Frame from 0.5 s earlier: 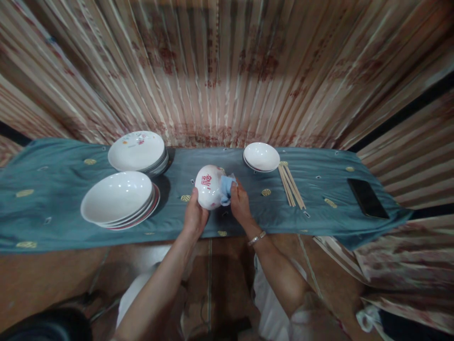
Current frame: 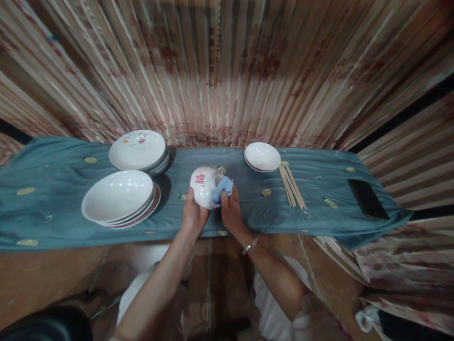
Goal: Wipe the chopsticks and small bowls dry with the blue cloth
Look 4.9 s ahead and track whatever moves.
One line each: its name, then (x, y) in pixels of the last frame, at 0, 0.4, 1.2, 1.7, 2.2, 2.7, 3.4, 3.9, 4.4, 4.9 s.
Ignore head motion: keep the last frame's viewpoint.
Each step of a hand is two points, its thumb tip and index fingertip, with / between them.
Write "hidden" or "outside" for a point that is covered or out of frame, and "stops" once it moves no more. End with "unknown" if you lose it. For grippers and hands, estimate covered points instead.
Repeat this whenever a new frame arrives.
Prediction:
small white bowl with red rim and red character: (206, 187) (206, 187) (207, 185) (212, 178) (219, 198) (228, 194) (219, 189) (209, 190) (205, 189) (205, 188)
blue cloth: (223, 189) (219, 194) (206, 201) (208, 194) (218, 186) (238, 174) (239, 178) (230, 188) (220, 196) (216, 196)
left hand: (191, 187)/(200, 177) (189, 187)/(198, 178) (192, 187)/(203, 180) (199, 185)/(211, 179) (213, 189)/(217, 192) (219, 193)/(222, 199) (201, 185)/(210, 181) (192, 188)/(202, 179) (190, 188)/(200, 180) (193, 189)/(205, 180)
right hand: (223, 192)/(227, 182) (215, 200)/(226, 185) (213, 209)/(210, 191) (207, 201)/(211, 178) (216, 185)/(225, 166) (238, 168)/(236, 178) (237, 174)/(232, 178) (232, 185)/(227, 183) (212, 201)/(229, 182) (215, 196)/(225, 177)

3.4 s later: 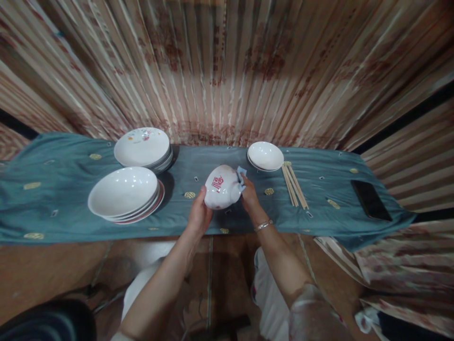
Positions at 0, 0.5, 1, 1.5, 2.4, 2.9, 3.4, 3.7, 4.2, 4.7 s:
small white bowl with red rim and red character: (222, 187) (212, 188) (208, 187) (208, 186) (215, 187) (214, 187) (213, 185) (213, 185) (215, 185) (219, 183)
blue cloth: (242, 177) (232, 186) (223, 194) (219, 194) (238, 183) (228, 190) (227, 192) (227, 193) (226, 196) (225, 197)
left hand: (205, 183)/(213, 179) (195, 186)/(205, 177) (193, 186)/(203, 177) (196, 186)/(208, 178) (201, 182)/(211, 175) (199, 184)/(209, 176) (199, 183)/(208, 175) (198, 184)/(206, 176) (200, 184)/(209, 176) (207, 184)/(215, 179)
right hand: (240, 172)/(234, 177) (235, 184)/(230, 181) (215, 199)/(232, 181) (218, 194)/(228, 175) (240, 178)/(238, 175) (228, 192)/(225, 179) (228, 195)/(224, 181) (230, 196)/(225, 184) (232, 197)/(223, 186) (229, 195)/(222, 182)

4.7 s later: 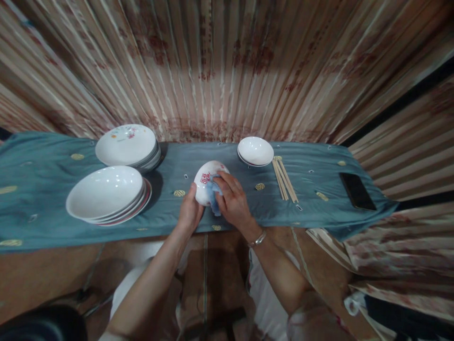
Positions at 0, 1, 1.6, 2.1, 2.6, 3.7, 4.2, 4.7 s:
small white bowl with red rim and red character: (208, 180) (204, 183) (202, 186) (205, 186) (201, 188) (205, 186) stops
blue cloth: (214, 194) (218, 187) (219, 188) (232, 176) (215, 182) (211, 183) (216, 181) (224, 184)
left hand: (195, 181)/(204, 176) (189, 182)/(197, 174) (185, 184)/(193, 176) (186, 185)/(195, 177) (186, 186)/(196, 177) (191, 184)/(200, 176) stops
right hand: (217, 192)/(210, 180) (213, 194)/(224, 177) (223, 193)/(220, 183) (233, 179)/(235, 167) (216, 197)/(213, 180) (216, 196)/(204, 189) (224, 191)/(212, 180) (231, 187)/(223, 175)

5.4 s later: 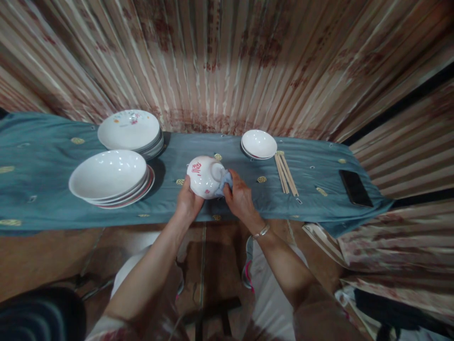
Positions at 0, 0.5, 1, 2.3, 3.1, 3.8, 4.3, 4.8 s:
blue cloth: (225, 182) (215, 189) (207, 187) (230, 165) (216, 172) (226, 181) (227, 183) (230, 192)
left hand: (188, 173)/(197, 165) (186, 174)/(196, 165) (190, 172)/(200, 165) (196, 169)/(207, 167) (188, 171)/(201, 166) (213, 180)/(207, 175) (210, 190)/(212, 191) (212, 195)/(216, 199)
right hand: (225, 184)/(227, 171) (214, 192)/(213, 181) (212, 190)/(205, 184) (230, 165)/(227, 162) (218, 181)/(211, 171) (227, 180)/(222, 179) (231, 177)/(227, 179) (227, 178)/(234, 186)

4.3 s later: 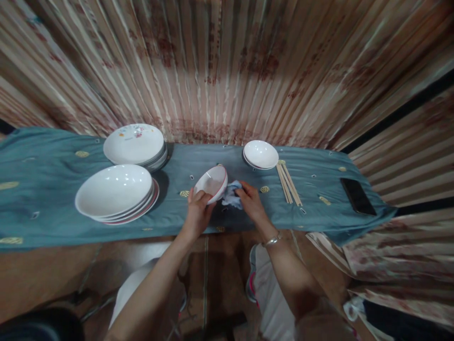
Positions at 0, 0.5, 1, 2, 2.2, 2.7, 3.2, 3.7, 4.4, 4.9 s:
small white bowl with red rim and red character: (211, 184) (216, 188) (219, 190) (221, 191) (221, 191) (225, 188) (218, 192) stops
blue cloth: (232, 195) (235, 204) (241, 203) (229, 194) (224, 200) (200, 188) (218, 175) (228, 195) (213, 192) (224, 197)
left hand: (215, 202)/(217, 202) (217, 206)/(221, 210) (208, 200)/(198, 183) (205, 200)/(203, 189) (206, 200)/(203, 188) (206, 200)/(207, 192) (206, 200)/(204, 188) stops
right hand: (235, 189)/(232, 191) (232, 190)/(238, 197) (238, 191)/(241, 197) (234, 199)/(226, 191) (227, 204)/(219, 196) (210, 197)/(196, 189) (224, 185)/(214, 176) (231, 198)/(227, 201) (219, 201)/(210, 196) (227, 199)/(224, 200)

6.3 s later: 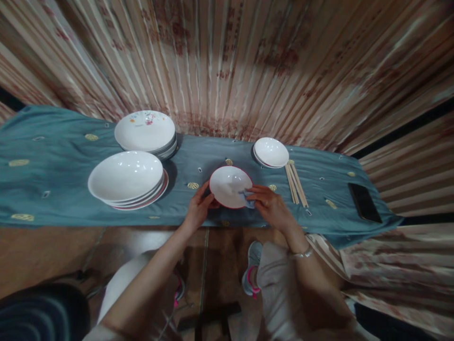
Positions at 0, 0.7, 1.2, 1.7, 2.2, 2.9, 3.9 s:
small white bowl with red rim and red character: (231, 187) (230, 187) (225, 189) (232, 183) (231, 186) (239, 178) (277, 146)
blue cloth: (248, 198) (244, 176) (224, 177) (211, 191) (263, 205) (265, 209) (281, 185)
left hand: (216, 194)/(213, 181) (216, 194)/(212, 181) (216, 195)/(212, 182) (211, 197)/(213, 185) (216, 194)/(213, 183) (226, 186)/(219, 175) (258, 146)/(264, 138)
right hand: (255, 202)/(243, 200) (249, 178)/(239, 171) (228, 178)/(217, 171) (220, 195)/(206, 197) (259, 183)/(255, 192) (258, 186)/(254, 190) (289, 161)/(288, 155)

